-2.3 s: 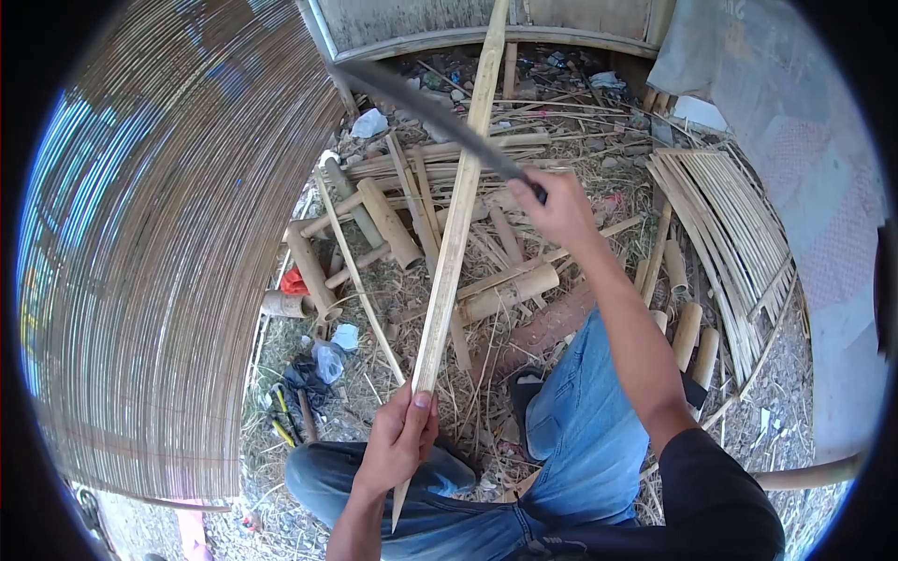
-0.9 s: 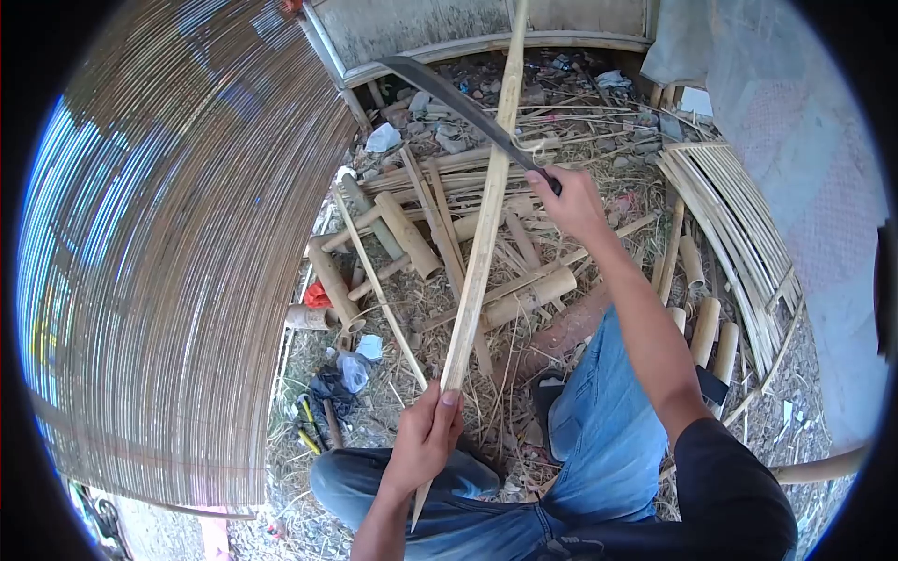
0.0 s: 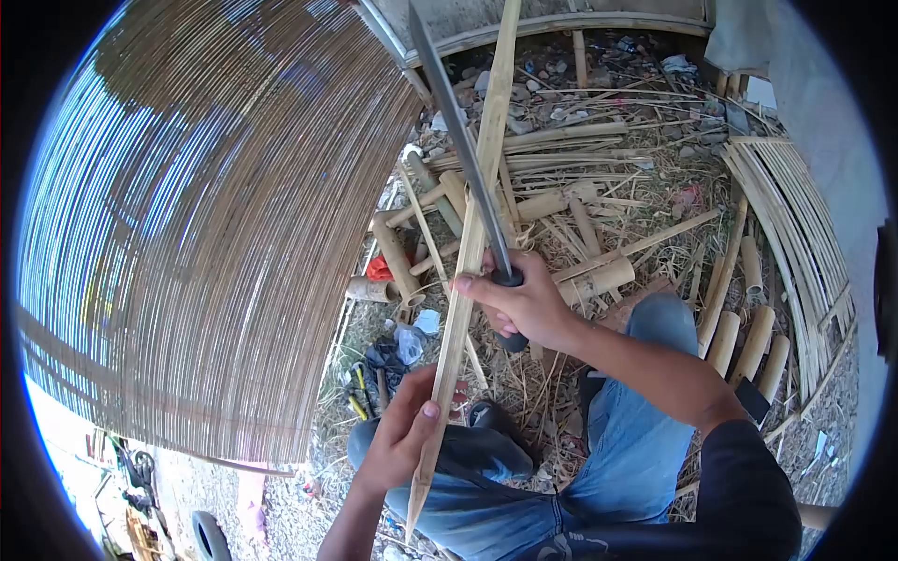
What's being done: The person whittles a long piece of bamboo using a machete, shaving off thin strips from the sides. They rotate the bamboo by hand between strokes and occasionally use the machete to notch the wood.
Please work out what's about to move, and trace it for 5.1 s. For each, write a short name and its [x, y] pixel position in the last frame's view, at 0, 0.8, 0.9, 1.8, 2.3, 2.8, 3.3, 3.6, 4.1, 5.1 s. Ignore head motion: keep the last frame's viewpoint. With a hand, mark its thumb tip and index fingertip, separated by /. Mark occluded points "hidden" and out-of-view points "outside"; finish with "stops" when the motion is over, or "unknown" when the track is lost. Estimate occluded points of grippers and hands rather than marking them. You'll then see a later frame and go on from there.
long pointed bamboo strip: [469, 266] [459, 320] [458, 308] [458, 325] [467, 316] [472, 327] stops
machete with black handle: [467, 161] [408, 312] [413, 304] [425, 304] [436, 329] [427, 256] [433, 318] [434, 284] [457, 290] [443, 238]
left hand: [437, 397]/[450, 373] [459, 331]/[474, 343] [458, 325]/[474, 337] [454, 341]/[471, 366] [464, 347]/[480, 375] [471, 348]/[487, 375] [479, 351]/[492, 370] [478, 349]/[491, 370] [479, 356]/[498, 377] [479, 351]/[494, 376]
right hand: [461, 284]/[473, 290] [466, 338]/[481, 322] [469, 331]/[482, 319] [475, 324]/[500, 303] [486, 328]/[505, 300] [487, 292]/[511, 273] [486, 332]/[513, 309] [490, 296]/[519, 267] [505, 298]/[523, 261] [502, 270]/[527, 260]

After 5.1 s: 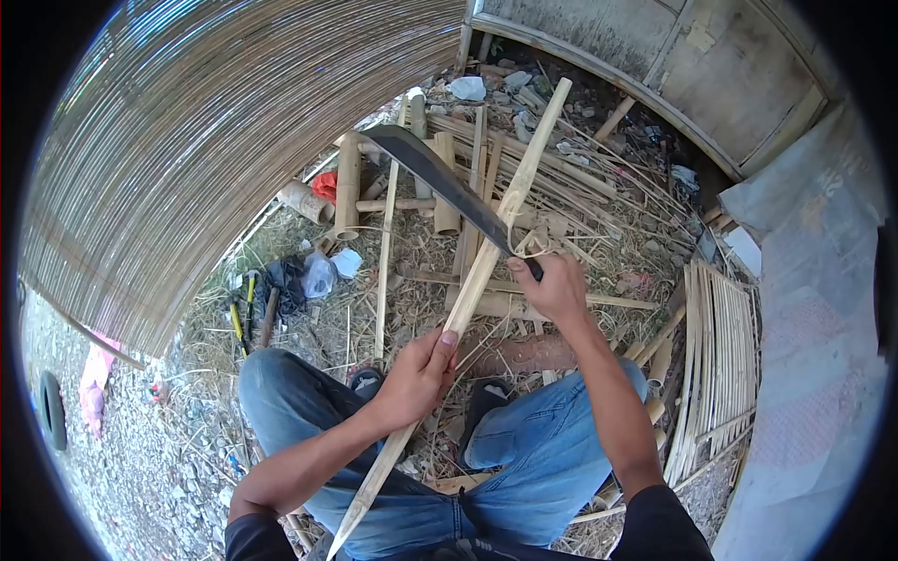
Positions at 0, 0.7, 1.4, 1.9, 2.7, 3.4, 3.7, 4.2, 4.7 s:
long pointed bamboo strip: [464, 304] [457, 288] [512, 295] [494, 298] [497, 290] [531, 298] [574, 301] [542, 302] [476, 293]
machete with black handle: [460, 196] [413, 317] [539, 166] [467, 224] [466, 229] [560, 191] [693, 226] [668, 201] [462, 197]
left hand: [456, 332]/[456, 364] [441, 323]/[443, 357] [474, 357]/[469, 389] [457, 353]/[454, 392] [460, 354]/[459, 389] [469, 373]/[459, 412] [467, 407]/[450, 445] [491, 385]/[501, 396] [446, 347]/[450, 371]
right hand: [506, 261]/[524, 263] [465, 334]/[487, 301] [551, 253]/[540, 275] [517, 281]/[530, 274] [517, 284]/[528, 273] [594, 246]/[597, 250] [681, 230]/[658, 253] [642, 228]/[609, 247] [482, 275]/[498, 281]

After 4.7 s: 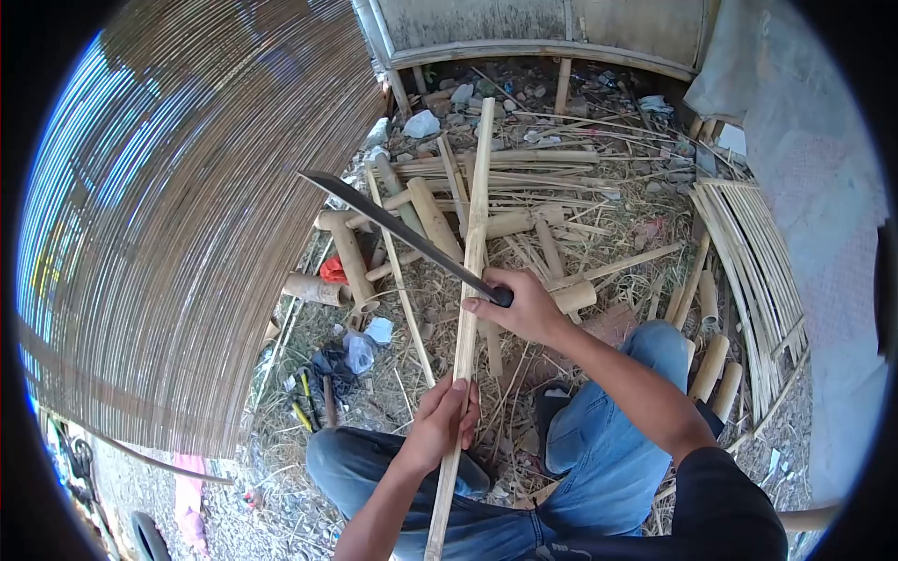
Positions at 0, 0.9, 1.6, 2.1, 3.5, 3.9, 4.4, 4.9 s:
long pointed bamboo strip: [467, 323] [438, 354] [440, 358] hidden [449, 352] [448, 331] [409, 340] [430, 338]
machete with black handle: [421, 244] [391, 329] [401, 329] [431, 325] [471, 193] [390, 355] [516, 177] [439, 218]
left hand: [458, 379]/[470, 399] [433, 367]/[448, 396] [434, 362]/[450, 389] unknown
right hand: [466, 304]/[488, 301] [454, 344]/[475, 330] [453, 343]/[476, 323] [472, 332]/[490, 308] [506, 253]/[526, 255] [458, 363]/[484, 332] [540, 229]/[550, 235] [499, 285]/[514, 285]

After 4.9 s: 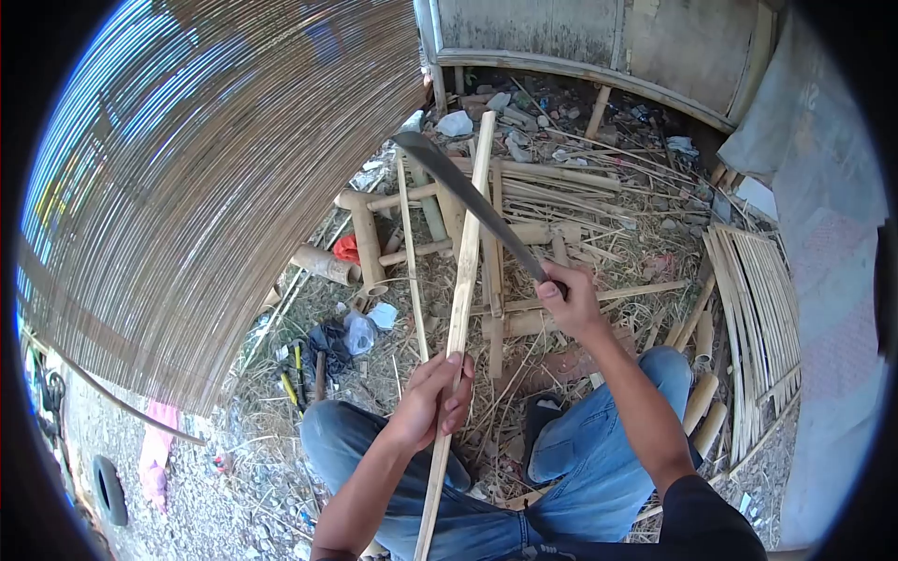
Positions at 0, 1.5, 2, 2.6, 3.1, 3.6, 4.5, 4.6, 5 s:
long pointed bamboo strip: [459, 323] [474, 331] [478, 337] [483, 326] [471, 326] [485, 323] [516, 330] [496, 316] [481, 309]
machete with black handle: [484, 210] [439, 328] [464, 305] [511, 233] [427, 370] [565, 203] [505, 256] [462, 312] [450, 331]
left hand: [451, 349]/[467, 373] [467, 353]/[482, 380] [470, 366]/[480, 388] [469, 367]/[489, 382] [475, 373]/[474, 399] [471, 372]/[488, 387] [506, 385]/[510, 400] [491, 374]/[496, 388] [475, 379]/[476, 394]
right hand: [532, 283]/[541, 288] [490, 363]/[515, 358] [509, 332]/[529, 316] [544, 291]/[549, 320] [477, 381]/[498, 354] [576, 261]/[557, 287] [537, 299]/[541, 312] [503, 349]/[515, 343] [493, 355]/[515, 328]

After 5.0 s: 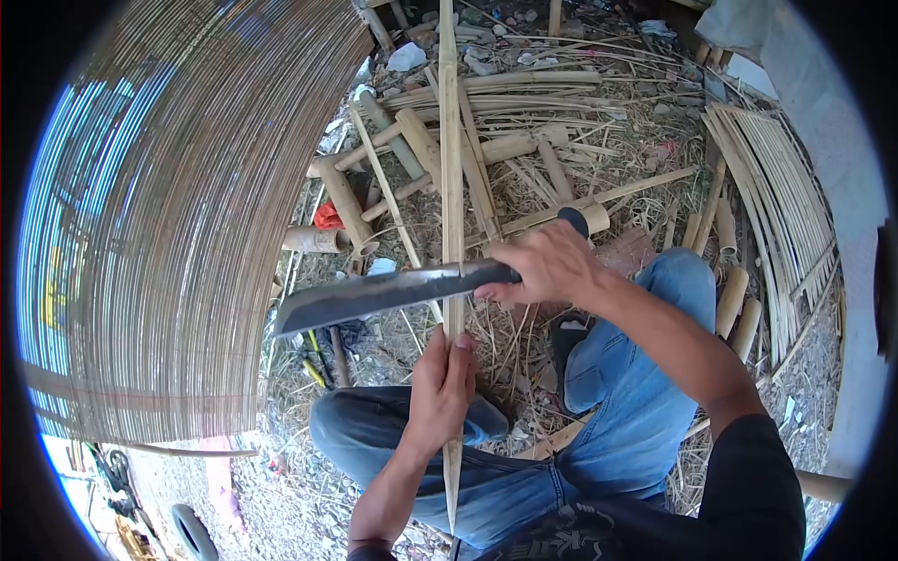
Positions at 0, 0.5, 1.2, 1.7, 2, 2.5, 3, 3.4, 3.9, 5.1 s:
long pointed bamboo strip: [453, 252] [462, 252] [462, 230] [474, 226] [473, 228] [511, 236] [462, 245] [493, 238] [468, 246] [491, 238]
machete with black handle: [428, 285] [528, 88] [421, 317] [434, 250] [438, 271] [558, 69] [410, 346] [545, 52] [414, 317] [545, 57]
left hand: [465, 336]/[471, 352] [462, 351]/[476, 366] [470, 341]/[476, 347] [476, 343]/[481, 350] [477, 340]/[483, 350] [496, 361]/[502, 373] [450, 334]/[471, 364] [467, 356]/[482, 393] [453, 345]/[458, 382] [480, 357]/[492, 373]
right hand: [482, 301]/[503, 262] [559, 131]/[575, 162] [475, 325]/[504, 287] [491, 274]/[519, 246] [492, 295]/[514, 262] [586, 123]/[590, 159] [478, 336]/[496, 301] [575, 128]/[574, 153] [489, 313]/[511, 275] [575, 125]/[577, 157]

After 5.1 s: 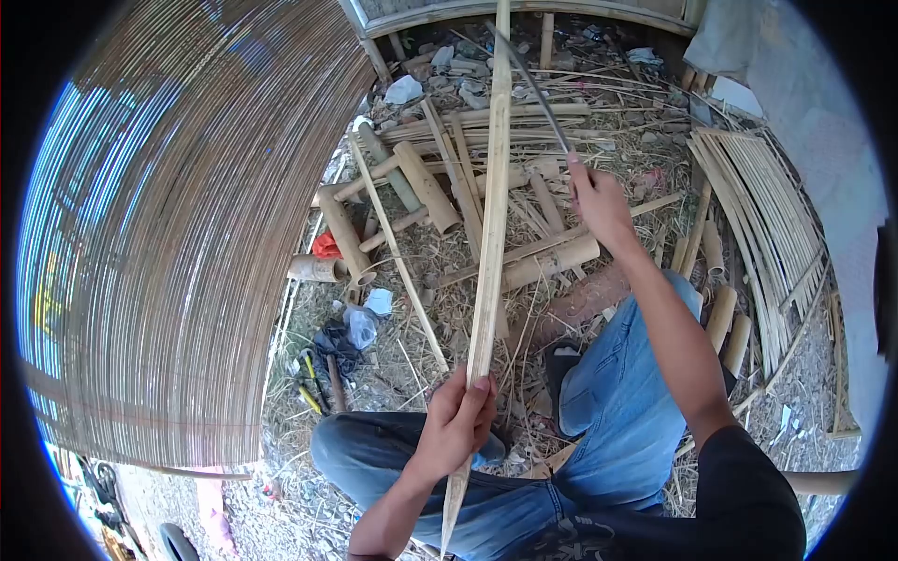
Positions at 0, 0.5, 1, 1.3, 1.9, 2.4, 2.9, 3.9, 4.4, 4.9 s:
long pointed bamboo strip: [490, 266] [495, 275] [551, 253] [524, 252] [447, 262] [446, 257] [455, 258] [447, 256] stops
machete with black handle: [539, 95] [505, 157] [612, 133] [502, 144] [403, 391] [408, 369] [445, 196] [409, 361] stops
left hand: [481, 377]/[492, 392] [491, 369]/[508, 377] [515, 387]/[526, 399] [510, 377]/[513, 378] [486, 389]/[439, 337] [477, 375]/[436, 331] [475, 377]/[444, 329] [451, 362]/[465, 339] [447, 363]/[453, 326] [450, 361]/[455, 329]
right hand: [566, 160]/[567, 189] [500, 258]/[502, 257] [568, 181]/[573, 183] [540, 209]/[539, 232] [475, 395]/[482, 347] [476, 377]/[488, 329] [516, 257]/[539, 252] [472, 377]/[491, 337] [477, 371]/[507, 339] [473, 376]/[500, 343]

